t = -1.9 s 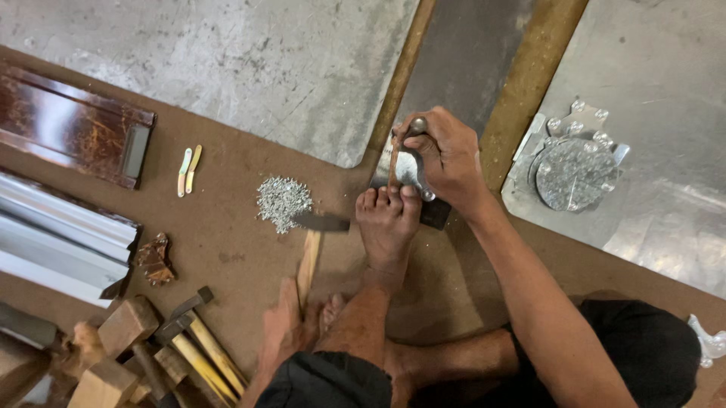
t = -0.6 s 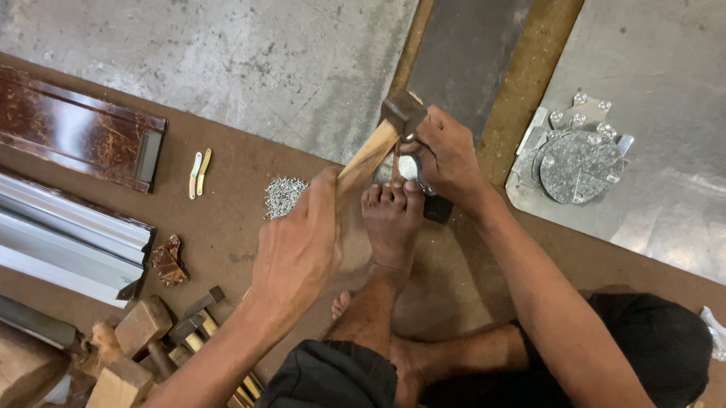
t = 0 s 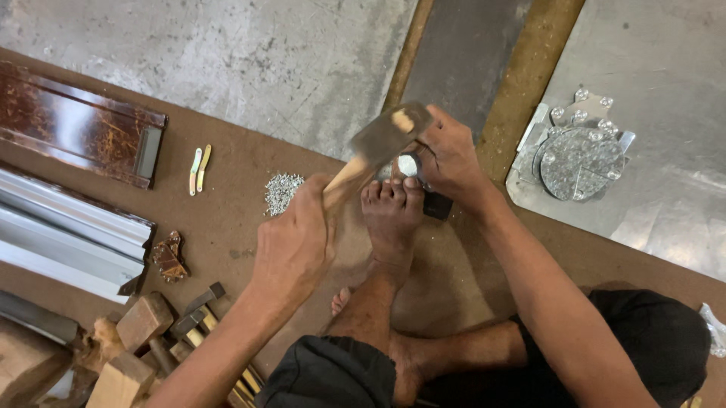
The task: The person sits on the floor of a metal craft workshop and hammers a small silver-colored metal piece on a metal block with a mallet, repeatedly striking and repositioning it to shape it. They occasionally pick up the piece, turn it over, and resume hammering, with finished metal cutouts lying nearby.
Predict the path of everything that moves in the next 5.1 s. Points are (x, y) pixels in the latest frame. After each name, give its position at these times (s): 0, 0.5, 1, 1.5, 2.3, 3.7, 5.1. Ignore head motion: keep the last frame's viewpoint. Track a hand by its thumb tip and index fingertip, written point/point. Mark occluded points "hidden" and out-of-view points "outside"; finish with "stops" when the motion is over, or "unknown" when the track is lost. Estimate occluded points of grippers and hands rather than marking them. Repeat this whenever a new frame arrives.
wooden-handled hammer: (349, 181) (354, 178) (355, 177) (356, 175) (346, 179) (360, 168) (347, 178)
left hand: (329, 211)/(322, 175) (321, 223)/(325, 183) (322, 230)/(325, 189) (327, 227)/(326, 193) (328, 217)/(319, 188) (330, 209)/(337, 171) (332, 210)/(325, 182)
right hand: (415, 140)/(404, 131) (406, 145)/(411, 146) (407, 147)/(404, 145) (410, 151)/(402, 146) (412, 149)/(400, 147) (413, 137)/(406, 132) (414, 148)/(416, 149)

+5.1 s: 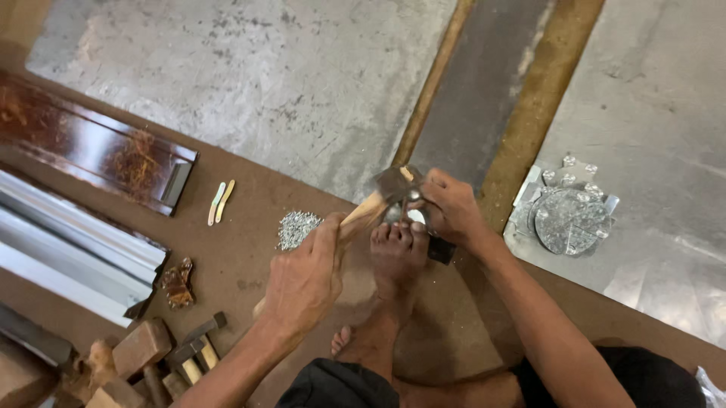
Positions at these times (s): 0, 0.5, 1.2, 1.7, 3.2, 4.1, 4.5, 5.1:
wooden-handled hammer: (357, 220) (360, 229) (352, 218) (372, 230) (360, 226) (352, 308) stops
steel punch: (413, 197) (418, 194) (426, 190) hidden (426, 187) (463, 212) (443, 162) (443, 161)
small silver metal cutout: (416, 215) (416, 215) (416, 215) (416, 215) (416, 215) (421, 204) (412, 194) (415, 197)
left hand: (340, 248)/(337, 222) (346, 250)/(345, 222) (328, 253)/(334, 222) (340, 262)/(344, 222) (345, 264)/(339, 230) (396, 185)/(406, 174) (386, 200)/(388, 194) (397, 221)/(410, 207)
right hand: (419, 197)/(421, 198) (418, 199)/(408, 183) (429, 190)/(422, 189) (425, 191)/(429, 184) (427, 187)/(417, 177) (445, 213)/(460, 216) (430, 172)/(437, 166) (438, 168)/(434, 164)

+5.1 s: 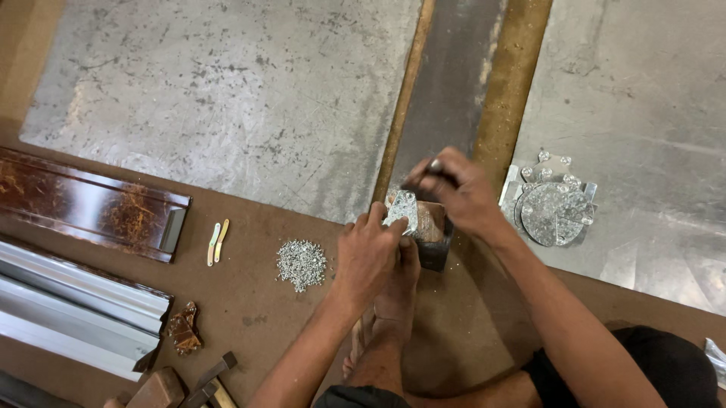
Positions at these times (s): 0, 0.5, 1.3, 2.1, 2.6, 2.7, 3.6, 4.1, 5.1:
wooden-handled hammer: (357, 335) (359, 309) (353, 245) (345, 255) (354, 249) (362, 240) (362, 232) stops
steel punch: (424, 173) (398, 202) (408, 216) (408, 215) (409, 219) (406, 215) (408, 206) (407, 203) (411, 197)
left hand: (391, 237)/(401, 221) (403, 238)/(403, 231) (329, 290)/(317, 259) (331, 284)/(320, 249) (325, 289)/(326, 251) (326, 291)/(326, 251) (330, 274)/(328, 243) (330, 270)/(327, 236) (331, 273)/(324, 241)
right hand: (421, 181)/(416, 177) (399, 211)/(398, 200) (406, 214)/(406, 210) (406, 220)/(405, 212) (407, 219)/(402, 211) (402, 220)/(409, 209) (402, 211)/(419, 205) (404, 207)/(416, 200) (406, 201)/(407, 194)

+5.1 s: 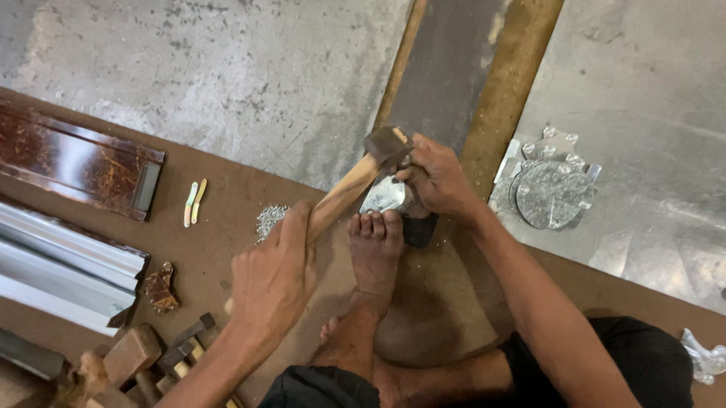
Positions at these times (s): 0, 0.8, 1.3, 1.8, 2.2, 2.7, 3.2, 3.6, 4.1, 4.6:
wooden-handled hammer: (340, 199) (341, 214) (340, 210) (337, 201) (343, 207) (342, 199) (340, 192) (337, 232) (336, 222) (345, 203)
steel punch: (403, 167) (400, 187) (399, 184) (397, 172) (399, 181) (399, 172) (400, 162) (399, 167) (398, 173) (396, 178)
left hand: (311, 242)/(305, 208) (308, 257)/(306, 230) (308, 249)/(307, 220) (306, 245)/(305, 212) (310, 248)/(307, 218) (307, 244)/(309, 208) (307, 244)/(307, 211) (310, 261)/(301, 228) (316, 246)/(310, 213) (308, 253)/(309, 218)
right hand: (398, 171)/(399, 163) (393, 189)/(396, 179) (394, 184)/(401, 175) (393, 180)/(400, 176) (394, 177)/(398, 174) (396, 176)/(395, 168) (399, 168)/(397, 163) (395, 189)/(394, 169) (404, 168)/(397, 161) (397, 174)/(396, 166)

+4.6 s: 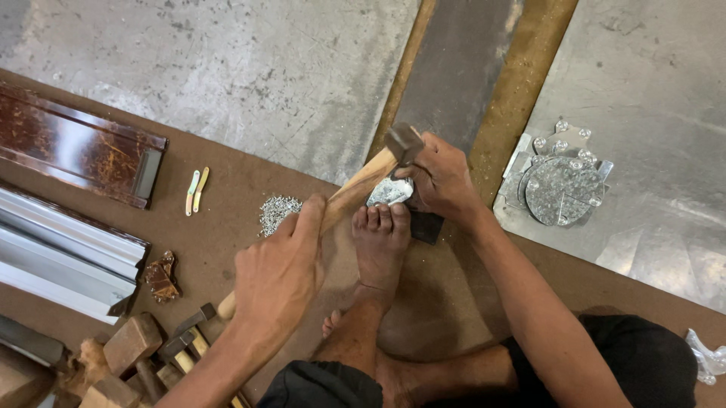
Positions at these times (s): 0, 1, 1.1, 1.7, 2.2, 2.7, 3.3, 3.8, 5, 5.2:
wooden-handled hammer: (352, 195) (341, 258) (340, 258) (346, 277) stops
steel punch: (403, 170) (436, 150) (445, 147) (493, 192) (628, 266) (680, 388) (562, 178) (556, 210) (439, 151) (432, 169)
small silver metal cutout: (390, 192) (398, 183) (397, 183) (418, 197) (570, 228) (664, 349) (709, 370) stops
round silver metal disc: (564, 190) (564, 190) (564, 190) (564, 190) (564, 190) (564, 190) (546, 189) (493, 231) (433, 157) (428, 173)
left hand: (313, 244)/(315, 209) (342, 278)/(328, 261) (342, 248)/(335, 227) (385, 191)/(388, 183) (374, 179)/(378, 169) (344, 170)/(350, 146) (394, 184)/(406, 166) (469, 240)/(468, 208) (391, 185)/(389, 156) (392, 187)/(389, 157)
right hand: (403, 166)/(403, 158) (417, 160)/(426, 149) (425, 160)/(431, 149) (470, 184)/(462, 190) (599, 244)/(598, 244) (681, 361)/(684, 361) (544, 184)/(570, 169) (507, 211)/(519, 203) (409, 171)/(420, 129) (404, 190)/(412, 149)

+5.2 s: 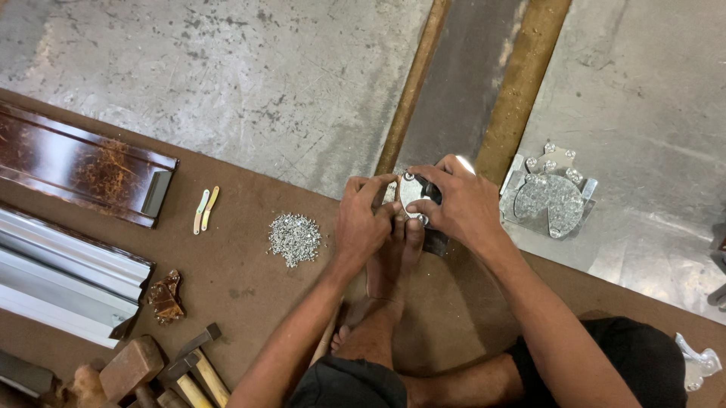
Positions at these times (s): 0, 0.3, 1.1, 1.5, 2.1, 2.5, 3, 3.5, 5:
wooden-handled hammer: (327, 338) (327, 338) (340, 284) (311, 259) (360, 205) (362, 212) (352, 215) (356, 218) (356, 222)
steel punch: (432, 188) (432, 185) (425, 165) (404, 166) (401, 177) (404, 182) (401, 186) hidden (403, 197)
left hand: (395, 206)/(391, 177) (389, 214)/(403, 192) (335, 312)/(326, 294) (314, 287)/(291, 275) (339, 231)/(327, 203) (336, 234)/(326, 205) (329, 237)/(319, 214) (332, 248)/(324, 227) (328, 252)/(318, 234)
right hand: (407, 208)/(413, 170) (412, 193)/(414, 168) (428, 163)/(419, 160) (403, 170)/(398, 171) (401, 176)/(393, 169) (403, 182)/(397, 179) (401, 183)/(400, 179) (405, 185)/(400, 182) (407, 193)/(398, 188)

